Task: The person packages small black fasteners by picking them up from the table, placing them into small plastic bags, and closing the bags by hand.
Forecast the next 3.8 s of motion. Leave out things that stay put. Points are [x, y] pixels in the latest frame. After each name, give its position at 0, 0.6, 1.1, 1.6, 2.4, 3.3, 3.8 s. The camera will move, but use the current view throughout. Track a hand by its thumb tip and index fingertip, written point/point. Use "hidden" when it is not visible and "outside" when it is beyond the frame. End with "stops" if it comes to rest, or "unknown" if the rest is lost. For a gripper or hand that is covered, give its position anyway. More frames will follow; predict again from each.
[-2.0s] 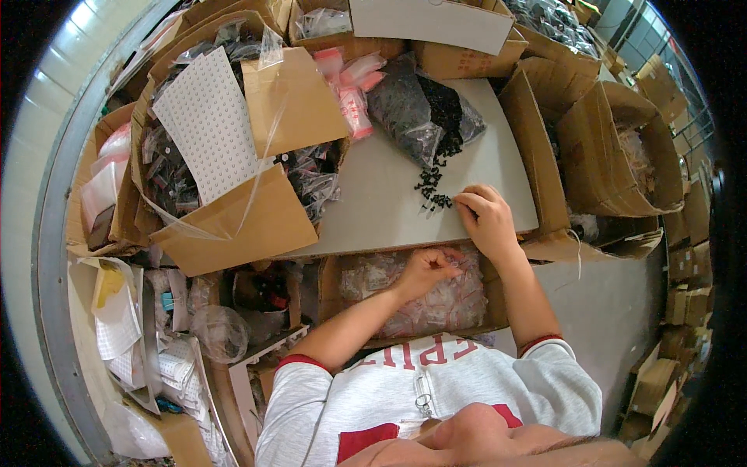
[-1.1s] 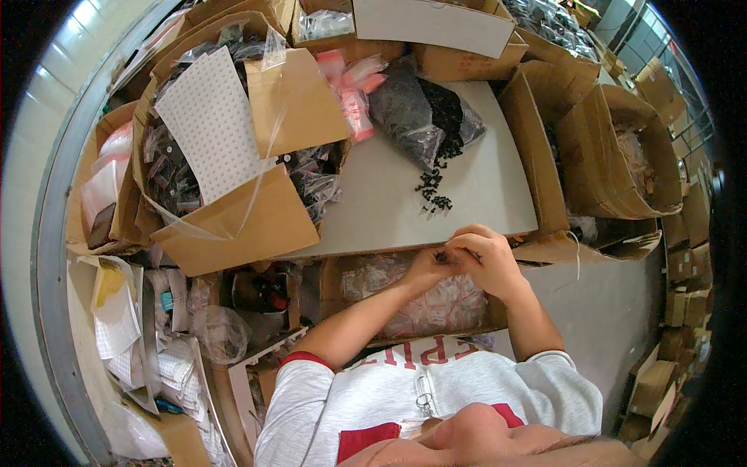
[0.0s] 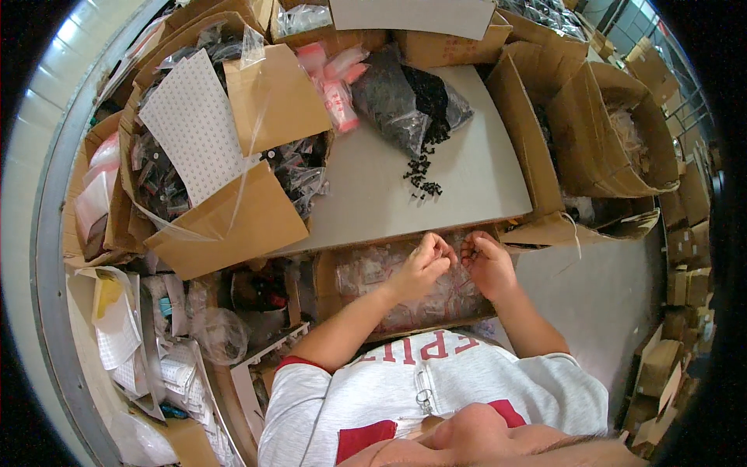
small clear zip bag: [449, 256] [424, 260] [448, 300] hidden hidden [445, 277] [456, 294]
left hand: [450, 257]/[447, 254] [430, 261]/[429, 256] [453, 312]/[449, 302] [428, 275]/[426, 269] [425, 300]/[427, 294] [458, 298]/[451, 286] [469, 314]/[461, 300]
right hand: [477, 240]/[472, 237] [447, 250]/[448, 244] [439, 251]/[443, 234] [439, 231]/[430, 237] [424, 236]/[430, 231] [426, 240]/[428, 242] [423, 244]/[423, 245]

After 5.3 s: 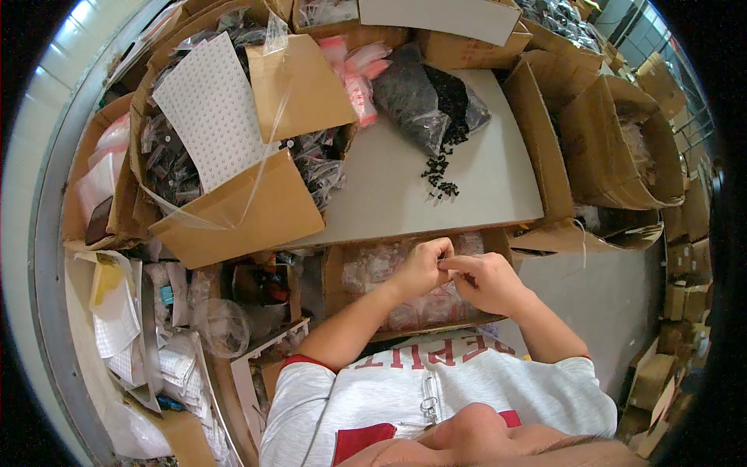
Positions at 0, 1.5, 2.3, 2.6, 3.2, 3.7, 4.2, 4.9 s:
small clear zip bag: [446, 264] [451, 270] [456, 245] [505, 31] hidden hidden hidden hidden
small clear zip bag: hidden hidden hidden hidden [460, 267] [459, 268] [454, 262] [450, 252]
bunch of small black fasteners: hidden hidden hidden hidden [449, 189] [452, 192] [454, 190] [450, 247]
left hand: [452, 269]/[446, 262] [465, 293]/[466, 274] [452, 243]/[450, 247] [459, 292]/[463, 273] [462, 270]/[463, 265] [464, 267]/[463, 263] [469, 267]/[460, 270] [470, 258]/[468, 245]
right hand: [459, 275]/[445, 265] [462, 281]/[456, 270] [467, 242]/[467, 236] [520, 31]/[515, 28] [473, 191]/[465, 176] [462, 198]/[457, 184] [459, 197]/[458, 184] [469, 252]/[462, 242]

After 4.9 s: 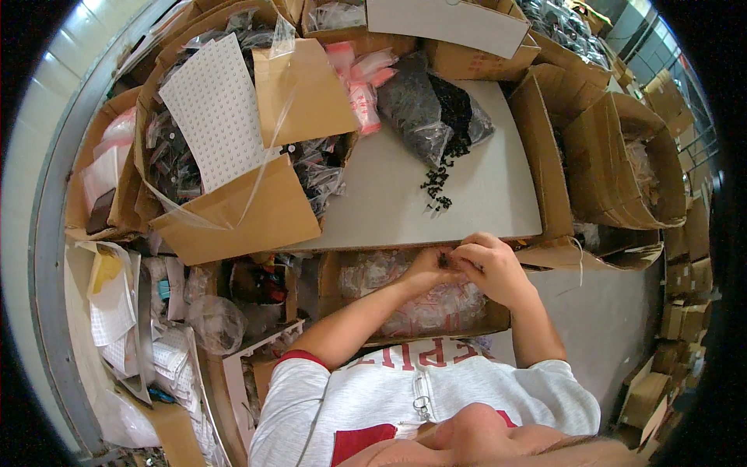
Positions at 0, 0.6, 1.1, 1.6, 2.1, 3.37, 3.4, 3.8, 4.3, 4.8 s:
small clear zip bag: [446, 264] [447, 275] [460, 269] [473, 212] hidden hidden hidden hidden hidden hidden
bunch of small black fasteners: [446, 259] [445, 275] hidden hidden hidden hidden hidden hidden hidden hidden
left hand: [465, 270]/[464, 258] [463, 293]/[457, 276] [456, 264]/[454, 256] [456, 264]/[452, 257] [439, 304]/[444, 299] [437, 276]/[439, 269] [437, 273]/[439, 266] [445, 271]/[444, 268] [452, 270]/[443, 268] [453, 274]/[449, 272]
right hand: [464, 265]/[458, 254] [458, 287]/[454, 276] [468, 271]/[469, 261] [487, 199]/[486, 197] [482, 110]/[478, 99] [474, 217]/[468, 196] [476, 216]/[469, 195] [463, 213]/[459, 196] [465, 211]/[462, 201] [465, 213]/[461, 205]

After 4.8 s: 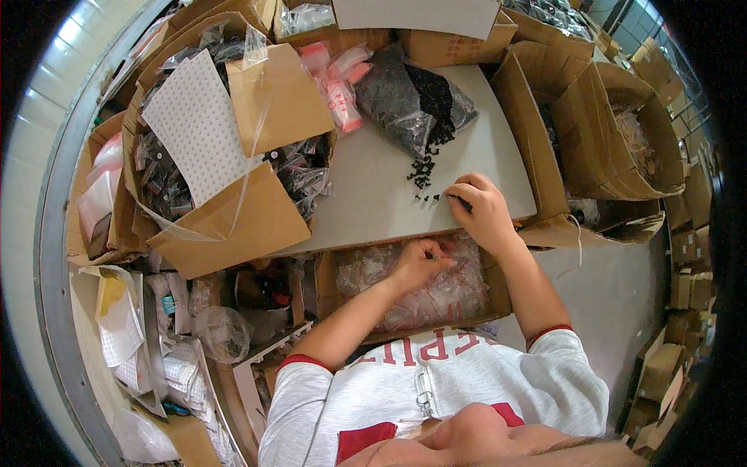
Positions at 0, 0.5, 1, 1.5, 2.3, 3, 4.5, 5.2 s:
small clear zip bag: [444, 252] [444, 252] [443, 264] [442, 262] [478, 70] hidden hidden hidden
small clear zip bag: hidden hidden hidden hidden hidden [450, 272] [433, 266] [444, 257]
bunch of small black fasteners: [451, 196] [448, 221] [441, 263] hidden hidden hidden hidden hidden
left hand: [451, 262]/[447, 261] [460, 263]/[454, 255] [462, 284]/[464, 262] [460, 284]/[460, 261] [463, 276]/[461, 257] [453, 276]/[453, 267] [448, 268]/[448, 265] [455, 265]/[442, 268]
right hand: [456, 200]/[451, 192] [457, 223]/[449, 215] [459, 264]/[445, 254] [455, 275]/[446, 263] [485, 84]/[487, 76] [444, 199]/[432, 184] [440, 294]/[434, 284] [439, 204]/[434, 187]

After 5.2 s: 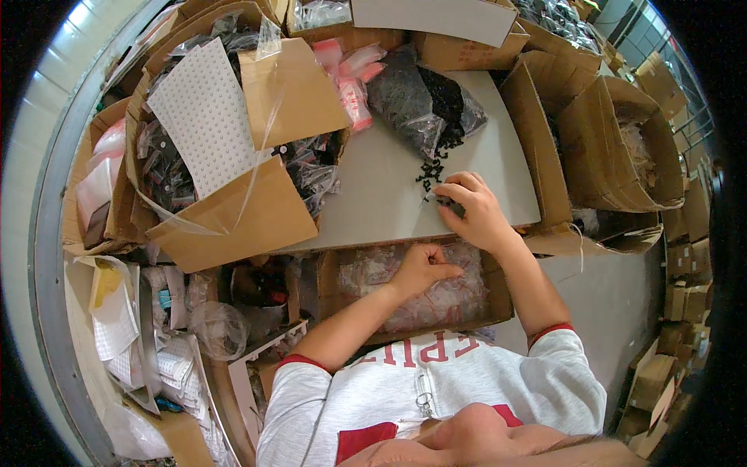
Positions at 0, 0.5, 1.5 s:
left hand: [458, 268]/[445, 272] [455, 270]/[444, 274] [460, 258]/[457, 250]

